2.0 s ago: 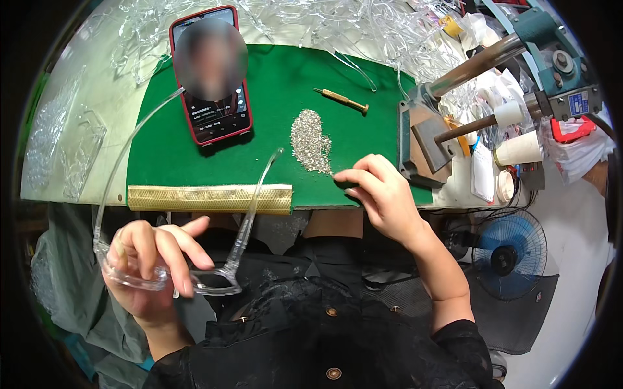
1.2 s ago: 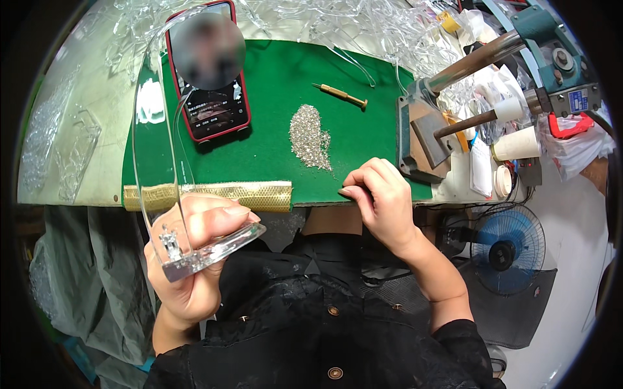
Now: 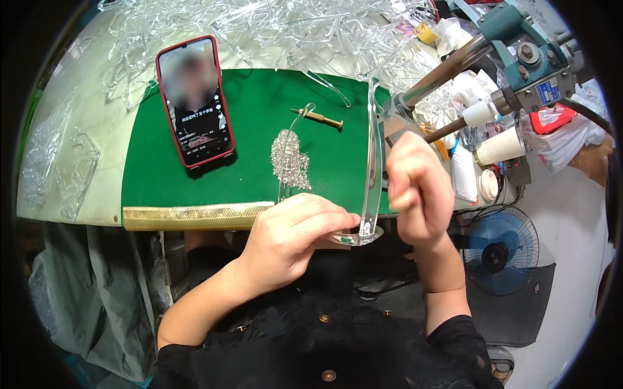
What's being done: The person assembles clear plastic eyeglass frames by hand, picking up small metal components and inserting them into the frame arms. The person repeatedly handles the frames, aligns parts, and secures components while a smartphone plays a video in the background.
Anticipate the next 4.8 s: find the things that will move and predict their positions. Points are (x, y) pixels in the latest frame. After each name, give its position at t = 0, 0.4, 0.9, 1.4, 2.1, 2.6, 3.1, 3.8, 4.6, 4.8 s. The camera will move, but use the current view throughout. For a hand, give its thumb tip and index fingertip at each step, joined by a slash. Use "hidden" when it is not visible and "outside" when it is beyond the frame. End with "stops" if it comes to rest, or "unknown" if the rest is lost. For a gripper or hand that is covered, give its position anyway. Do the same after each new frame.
clear plastic eyeglass frame: (341, 233) (349, 231) (349, 230) (352, 229) (319, 191) (343, 204) (362, 227) (374, 209) (460, 146) (465, 138)
left hand: (332, 236)/(346, 220) (340, 233)/(358, 218) (336, 231)/(358, 214) (340, 230)/(363, 215) (306, 200)/(317, 186) (328, 213)/(343, 199) (344, 229)/(371, 214) (359, 213)/(374, 198) (448, 163)/(435, 157) (452, 153)/(439, 151)
right hand: (380, 192)/(391, 189) (370, 222)/(385, 204) (374, 229)/(387, 204) (372, 222)/(395, 194) (342, 197)/(349, 193) (351, 189)/(355, 187) (392, 222)/(395, 201) (401, 218)/(394, 181) (484, 141)/(479, 137) (484, 132)/(480, 127)

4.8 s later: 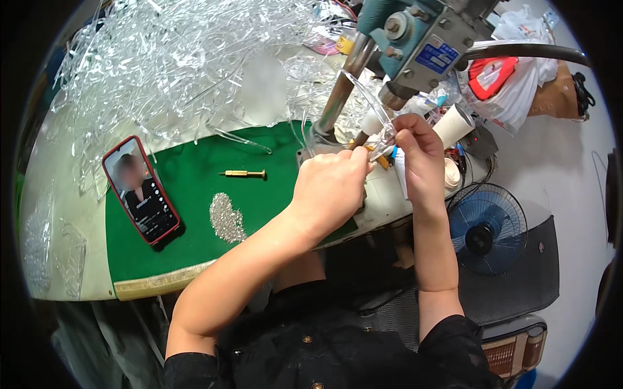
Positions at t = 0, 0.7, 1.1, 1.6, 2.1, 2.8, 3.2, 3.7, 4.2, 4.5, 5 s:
clear plastic eyeglass frame: (378, 146) (382, 146) (199, 283) (74, 293) (73, 252) hidden hidden hidden hidden hidden hidden
clear plastic eyeglass frame: hidden hidden hidden hidden hidden (75, 166) (62, 236) (114, 274) (130, 260) (130, 262) (104, 273)
black press lever with red knob: (535, 52) (517, 118) hidden hidden hidden hidden hidden hidden hidden hidden hidden
left hand: (370, 166)/(355, 169) (383, 154)/(367, 161) (211, 282)/(221, 268) (73, 299)/(81, 290) (78, 272)/(72, 252) (71, 146)/(80, 150) (53, 235)/(59, 200) (136, 279)/(99, 235) (145, 280)/(134, 250) (143, 279)/(133, 252) (120, 280)/(113, 264)
right hand: (396, 132)/(392, 128) (552, 154)/(535, 154) (443, 164)/(449, 148) (390, 174)/(390, 167) (374, 188)/(376, 187) (298, 236)/(295, 231) (278, 239)/(270, 233) (267, 241)/(264, 238) stops

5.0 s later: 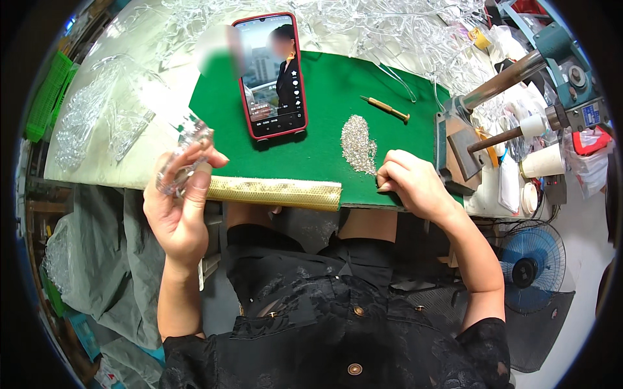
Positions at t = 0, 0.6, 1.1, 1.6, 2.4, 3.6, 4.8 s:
clear plastic eyeglass frame: (185, 154) (399, 211) (406, 218) (405, 219) (386, 188) (382, 184) (406, 211)
left hand: (208, 169)/(208, 145) (382, 216)/(402, 206) (374, 220)/(402, 210) (373, 218)/(402, 210) (374, 194)/(383, 183) (368, 192)/(379, 179) (384, 216)/(404, 206)
right hand: (383, 185)/(389, 180) (438, 196)/(452, 188) (434, 204)/(450, 190) (438, 208)/(449, 189) (410, 168)/(409, 168) (382, 172)/(385, 166) (451, 206)/(449, 188)

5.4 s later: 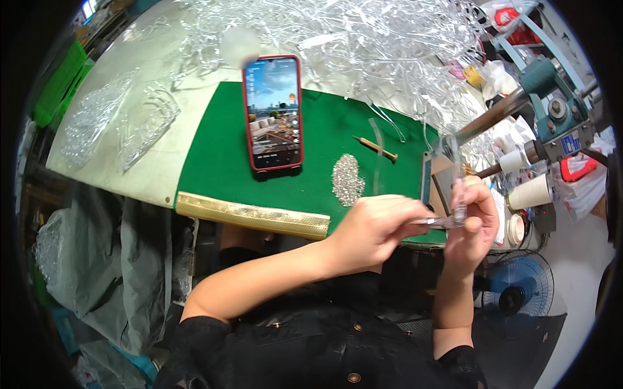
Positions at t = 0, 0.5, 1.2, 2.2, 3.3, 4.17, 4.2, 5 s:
clear plastic eyeglass frame: (433, 222) (504, 185) (498, 172) (290, 244) (248, 203) (374, 240) (382, 241) (398, 248)
left hand: (411, 228)/(430, 217) (488, 197)/(494, 189) (489, 183)/(491, 178) (252, 182)/(257, 123) (274, 248)/(280, 210) (359, 242)/(378, 232) (365, 242)/(384, 233) (377, 249)/(396, 241)
right hand: (471, 225)/(460, 199) (525, 191)/(515, 177) unknown

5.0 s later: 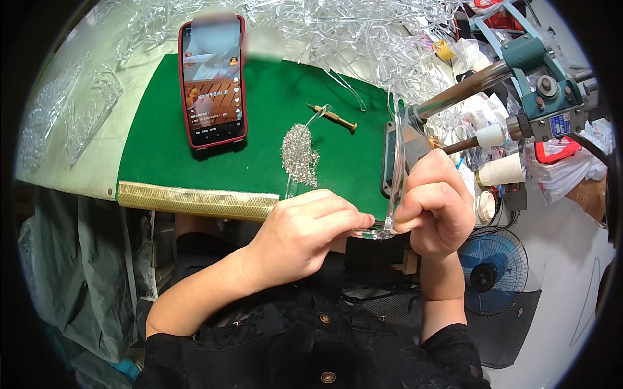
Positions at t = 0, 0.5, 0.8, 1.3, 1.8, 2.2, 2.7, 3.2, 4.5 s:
clear plastic eyeglass frame: (362, 231) (364, 231) (365, 231) (365, 227) (366, 227) (383, 197) (462, 165) (475, 151) (88, 136)
left hand: (338, 231)/(359, 222) (342, 233)/(365, 220) (341, 231)/(366, 218) (343, 228)/(368, 214) (345, 225)/(368, 211) (366, 204)/(379, 193) (439, 180)/(432, 173) (462, 165)/(452, 161) (89, 135)/(101, 139)
right hand: (383, 229)/(398, 206) (388, 228)/(399, 203) (384, 226)/(397, 202) (380, 218)/(397, 202) (395, 214)/(406, 198) (409, 208)/(400, 189) (481, 169)/(474, 163) (571, 176)/(575, 164) (443, 181)/(448, 178)

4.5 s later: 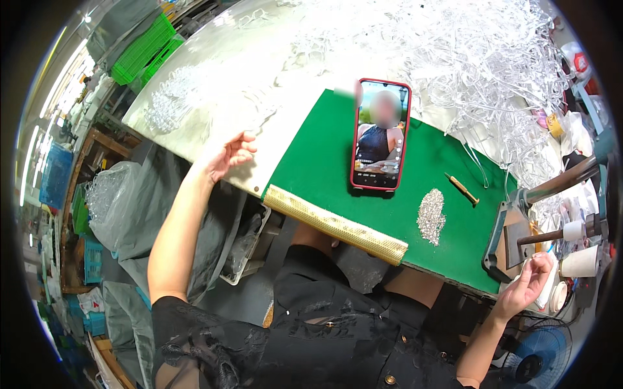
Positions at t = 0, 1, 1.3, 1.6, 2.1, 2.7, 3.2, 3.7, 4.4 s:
clear plastic eyeglass frame: hidden (280, 82) (389, 305) (327, 242) (329, 253) (346, 282) (361, 281) (434, 291) (442, 290)
left hand: (240, 131)/(250, 139) (314, 71)/(293, 25) (401, 268)/(381, 275) (345, 276)/(319, 195) (368, 297)/(350, 230) (376, 285)/(378, 275) (381, 280)/(383, 266) (425, 285)/(442, 281) (429, 286)/(446, 282)
right hand: (529, 264)/(533, 263) (446, 283)/(445, 260) (448, 311)/(449, 248) (450, 254)/(451, 248) (442, 258)/(442, 252) (437, 255)/(440, 250) (432, 255)/(440, 250) (478, 282)/(488, 278) (470, 291)/(487, 281)

